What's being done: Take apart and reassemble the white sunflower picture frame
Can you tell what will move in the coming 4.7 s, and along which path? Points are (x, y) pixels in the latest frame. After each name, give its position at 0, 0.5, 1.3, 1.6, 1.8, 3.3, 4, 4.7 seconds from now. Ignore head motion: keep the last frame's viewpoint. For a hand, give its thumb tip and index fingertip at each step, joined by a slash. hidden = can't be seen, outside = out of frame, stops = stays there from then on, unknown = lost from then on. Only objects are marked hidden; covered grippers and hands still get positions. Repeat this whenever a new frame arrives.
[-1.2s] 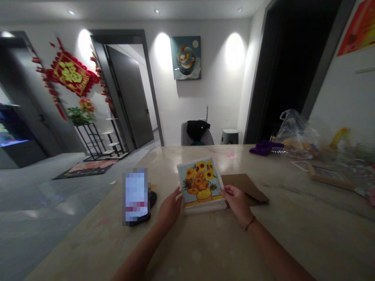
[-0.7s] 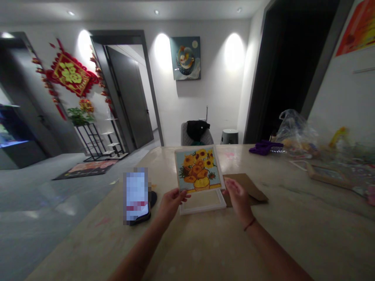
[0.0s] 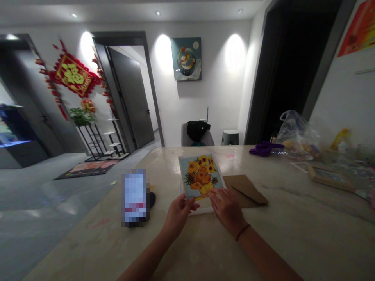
sunflower picture print: (201, 176) (201, 188) (196, 178) (198, 181) (198, 183) (198, 196) (195, 197) (195, 197)
brown backing board with stand: (244, 190) (244, 190) (244, 190) (244, 190) (244, 190) (244, 190) (236, 184) (218, 193)
left hand: (195, 198)/(195, 199) (183, 188)/(188, 187) (187, 194)/(188, 197) (186, 195)/(187, 196) (185, 194)/(185, 197) (180, 203)/(177, 206) stops
right hand: (213, 197)/(207, 195) (214, 198)/(208, 198) (214, 194)/(211, 187) (217, 193)/(217, 191) (218, 191)/(217, 189) (212, 201)/(213, 186) (244, 186)/(244, 182) (227, 193)/(225, 189)

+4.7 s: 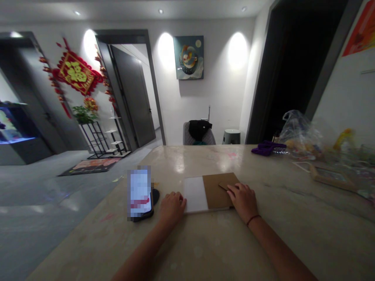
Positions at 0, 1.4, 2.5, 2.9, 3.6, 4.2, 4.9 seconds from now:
white picture frame: (201, 196) (209, 199) (210, 198) (206, 192) (203, 184) (204, 183) (214, 176)
brown backing board with stand: (221, 190) (210, 196) (209, 195) (206, 190) (203, 182) (204, 182) (213, 175)
left hand: (184, 200)/(181, 202) (201, 209)/(196, 193) (208, 215)/(198, 195) (196, 208)/(191, 194) (175, 193)/(176, 175) (194, 199)/(188, 194) (197, 196)/(199, 193)
right hand: (230, 191)/(227, 187) (218, 196)/(218, 189) (218, 193)/(221, 183) (223, 197)/(222, 191) (237, 191)/(233, 172) (227, 188)/(222, 191) (219, 188)/(219, 190)

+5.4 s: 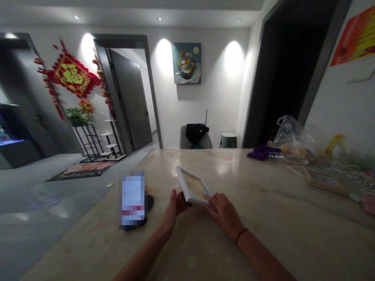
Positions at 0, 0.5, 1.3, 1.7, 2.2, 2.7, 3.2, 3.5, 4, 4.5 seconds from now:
sunflower picture print: (195, 187) (195, 193) (198, 189) (198, 188) (198, 188) (198, 188) (200, 190) (204, 189) (201, 181) hidden
white picture frame: (194, 187) (195, 194) (198, 190) (199, 189) (199, 189) (198, 190) (200, 191) (205, 191) (204, 182) (196, 186)
right hand: (207, 206)/(204, 199) (207, 209)/(206, 207) (217, 203)/(215, 199) (224, 188)/(224, 197) (228, 188)/(225, 204) (219, 196)/(219, 200) (217, 198)/(217, 195) (221, 191)/(221, 188) (205, 205)/(208, 187) (203, 212)/(198, 199)

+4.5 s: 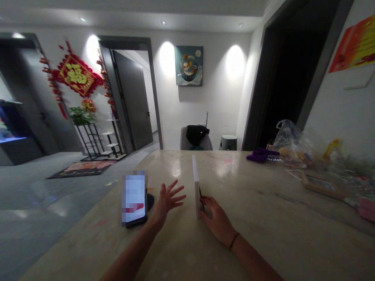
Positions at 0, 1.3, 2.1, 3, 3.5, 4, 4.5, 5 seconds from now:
white picture frame: (196, 186) (201, 184) (188, 194) (196, 202) (197, 210) stops
brown backing board with stand: (201, 195) hidden (191, 193) (198, 201) (199, 200) (201, 197) (200, 198) (197, 201)
left hand: (164, 183)/(177, 180) (182, 192)/(198, 194) (180, 191)/(181, 185) (185, 205)/(185, 209) (185, 205)/(184, 206) (188, 212)/(185, 199) (183, 199)/(185, 198) (185, 202)/(185, 203)
right hand: (202, 211)/(198, 199) (204, 205)/(202, 193) (207, 204)/(205, 195) (208, 204)/(211, 195) (209, 203)/(213, 194) (211, 201)/(217, 194) (209, 203)/(213, 196) (222, 201)/(217, 191)

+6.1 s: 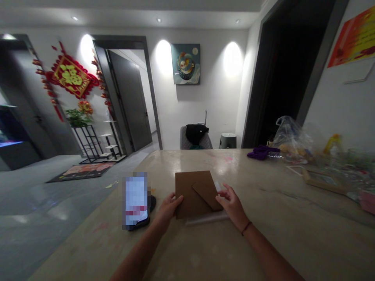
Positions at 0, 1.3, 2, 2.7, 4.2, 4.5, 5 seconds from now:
sunflower picture print: (217, 189) (217, 189) (217, 189) (201, 194) (201, 196) stops
white picture frame: (206, 218) (206, 218) (206, 218) (201, 197) (200, 203) stops
brown backing board with stand: (197, 193) (239, 193) (237, 195) (245, 196) stops
left hand: (185, 196)/(184, 193) (188, 208)/(186, 200) (187, 208)/(185, 199) (182, 201)/(181, 191) (184, 198)/(190, 198) (188, 197)/(197, 201) (192, 197)/(196, 200)
right hand: (217, 197)/(222, 185) (257, 192)/(255, 185) (249, 188)/(249, 186) (218, 199)/(218, 190) (202, 213)/(205, 200) stops

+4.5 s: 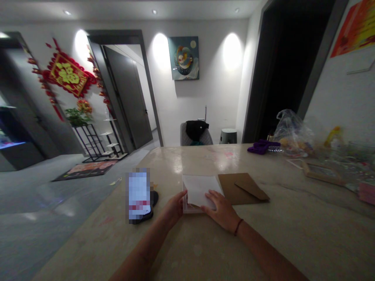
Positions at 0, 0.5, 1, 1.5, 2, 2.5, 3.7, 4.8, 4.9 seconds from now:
sunflower picture print: (202, 191) (204, 191) (206, 187) (219, 177) (205, 179) (197, 182) (203, 193) stops
left hand: (189, 191)/(197, 195) (192, 191)/(197, 194) (191, 191)/(192, 191) (178, 185)/(182, 185) (195, 192)/(198, 192) (189, 190)/(186, 188) (185, 199)/(186, 192) (189, 201)/(184, 193) (189, 201)/(184, 193)
right hand: (202, 207)/(206, 195) (201, 206)/(205, 196) (205, 199)/(204, 194) (226, 181)/(225, 189) (222, 182)/(217, 182) (220, 186)/(219, 186) (222, 197)/(216, 190) (218, 195)/(214, 187) (227, 190)/(227, 181)

